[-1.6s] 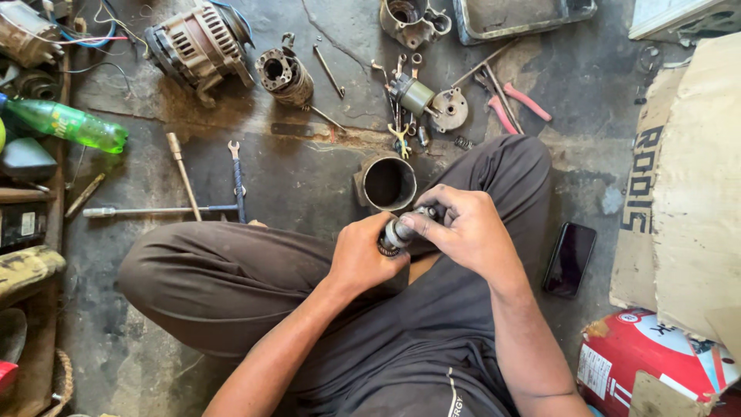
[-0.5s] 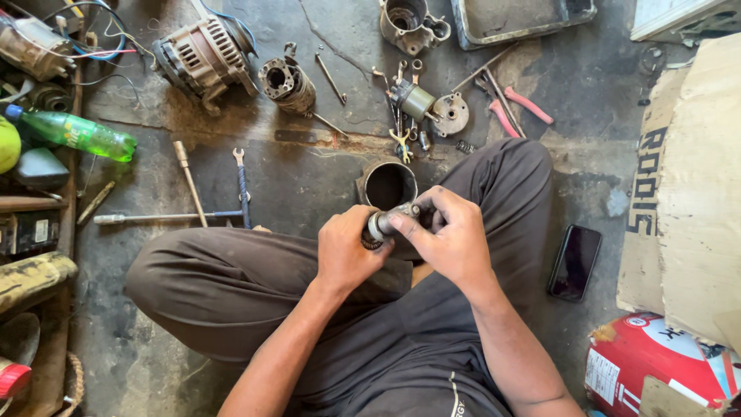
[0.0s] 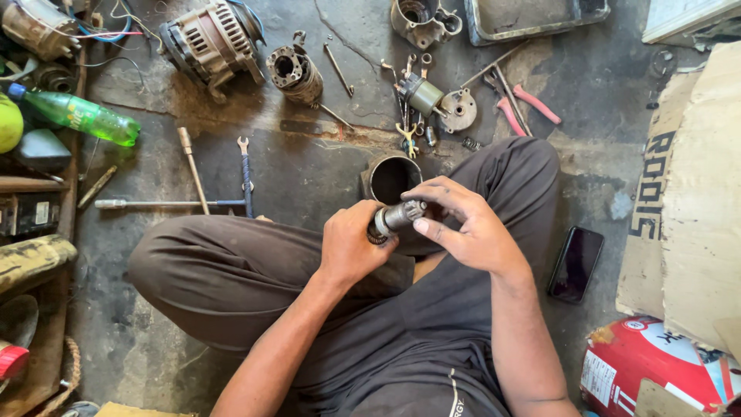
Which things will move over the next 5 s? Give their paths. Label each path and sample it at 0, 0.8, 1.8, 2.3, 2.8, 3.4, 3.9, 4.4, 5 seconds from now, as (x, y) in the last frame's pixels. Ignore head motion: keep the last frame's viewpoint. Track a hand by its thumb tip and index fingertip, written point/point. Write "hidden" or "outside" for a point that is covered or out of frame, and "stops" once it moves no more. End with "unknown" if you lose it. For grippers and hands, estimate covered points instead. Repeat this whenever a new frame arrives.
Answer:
left hand: (394, 235)/(384, 210) (397, 239)/(388, 212) (393, 232)/(388, 211) (389, 231)/(385, 210) (388, 221)/(381, 200) (399, 215)/(385, 195) (394, 215)/(383, 196) stops
right hand: (419, 226)/(409, 200) (410, 237)/(404, 205) (400, 225)/(409, 212) (400, 221)/(410, 213) (400, 216)/(413, 205) (394, 207)/(413, 190) (375, 214)/(397, 193) stops

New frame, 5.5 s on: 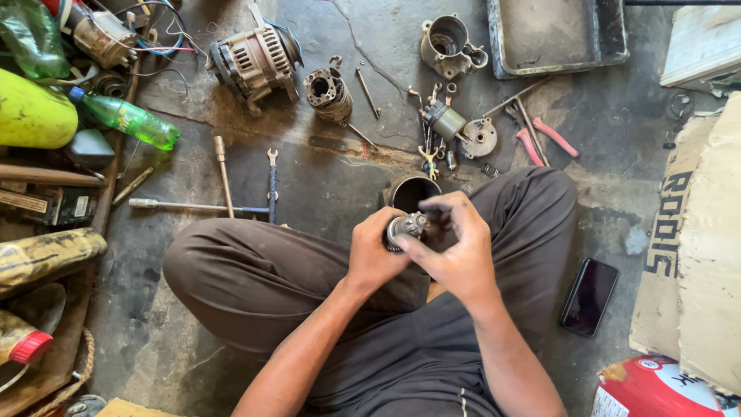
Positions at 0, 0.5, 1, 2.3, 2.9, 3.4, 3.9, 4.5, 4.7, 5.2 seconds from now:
right hand: (405, 238)/(427, 210) (411, 250)/(413, 216) (415, 254)/(417, 223) (421, 248)/(432, 231) (417, 244)/(434, 231) (415, 241)/(437, 222) (433, 263)/(423, 234) (428, 253)/(421, 221) (424, 247)/(434, 214) (420, 245)/(436, 223)

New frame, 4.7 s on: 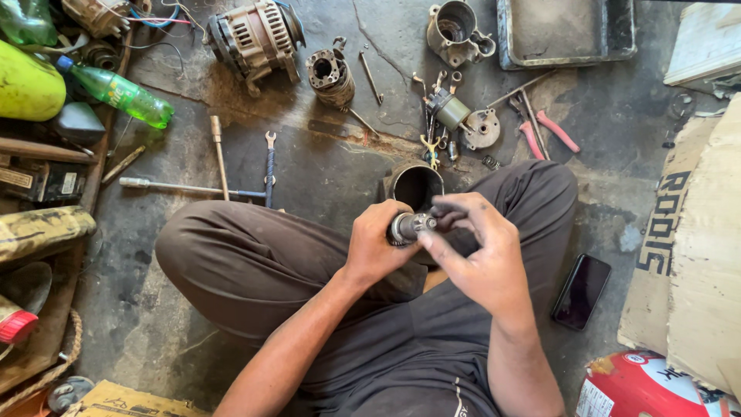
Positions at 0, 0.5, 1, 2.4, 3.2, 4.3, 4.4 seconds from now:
right hand: (425, 234)/(437, 201) (421, 232)/(438, 210) (429, 249)/(417, 232) (412, 225)/(434, 217) (419, 246)/(410, 226) (422, 245)/(417, 216) (420, 246)/(420, 213)

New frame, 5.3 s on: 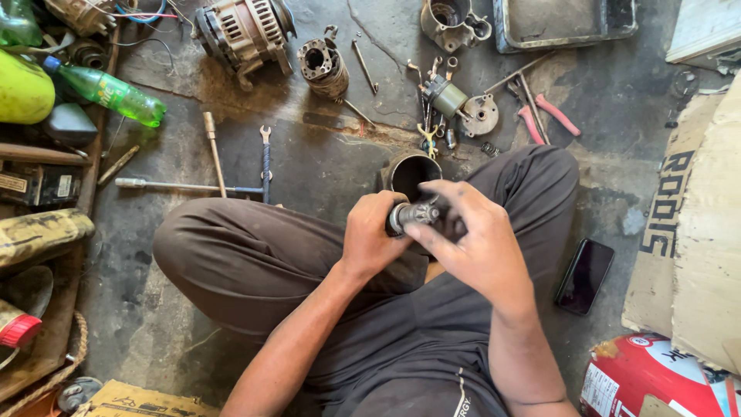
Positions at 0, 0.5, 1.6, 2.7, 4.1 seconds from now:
right hand: (413, 229)/(428, 189) (418, 241)/(407, 212) (419, 244)/(409, 203) (420, 233)/(408, 193) (434, 235)/(411, 220)

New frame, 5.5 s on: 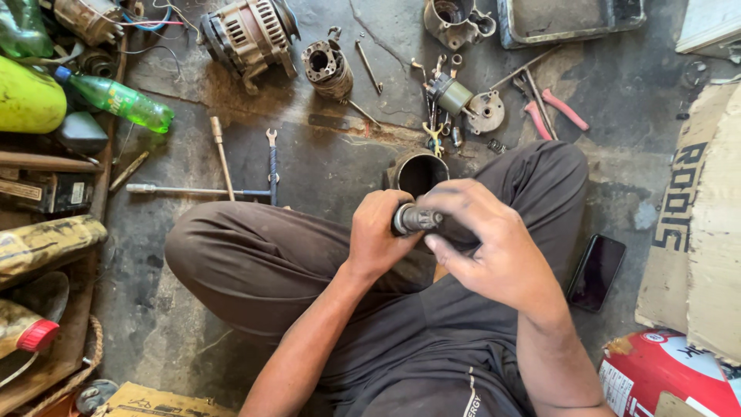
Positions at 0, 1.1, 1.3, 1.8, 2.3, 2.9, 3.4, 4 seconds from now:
left hand: (423, 223)/(411, 203) (422, 222)/(409, 202) (419, 224)/(409, 201) (420, 223)/(408, 199) (422, 223)/(409, 201) (424, 222)/(410, 203) (423, 226)/(412, 203) (385, 199)/(416, 182)
right hand: (429, 243)/(428, 206) (437, 232)/(419, 211) (423, 232)/(437, 191) (432, 240)/(428, 195) (439, 232)/(419, 207) (440, 235)/(425, 214) (442, 237)/(428, 226) (437, 242)/(416, 243)

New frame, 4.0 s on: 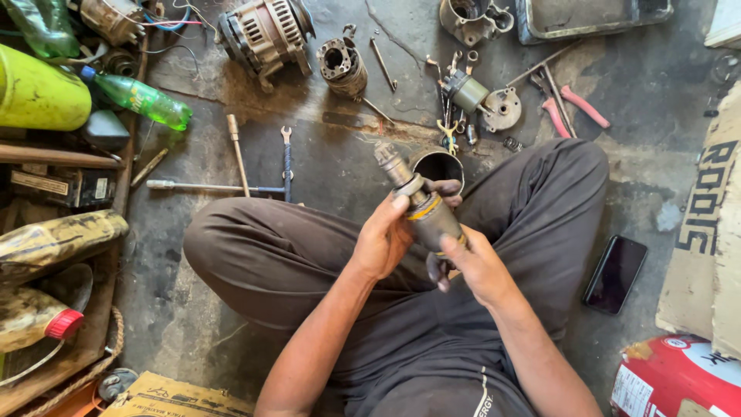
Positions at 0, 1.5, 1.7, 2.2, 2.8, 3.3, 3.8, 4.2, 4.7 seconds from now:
left hand: (399, 196)/(431, 180) (394, 184)/(423, 183) (398, 187)/(424, 184) (404, 193)/(426, 187) (388, 186)/(425, 177) (391, 183)/(427, 180) stops
right hand: (451, 241)/(430, 241) (458, 219)/(420, 258) (457, 219)/(420, 257) (441, 233)/(422, 246) (454, 225)/(424, 249) (447, 228)/(424, 247) (440, 229)/(422, 242) (445, 226)/(419, 244) (455, 224)/(422, 254)

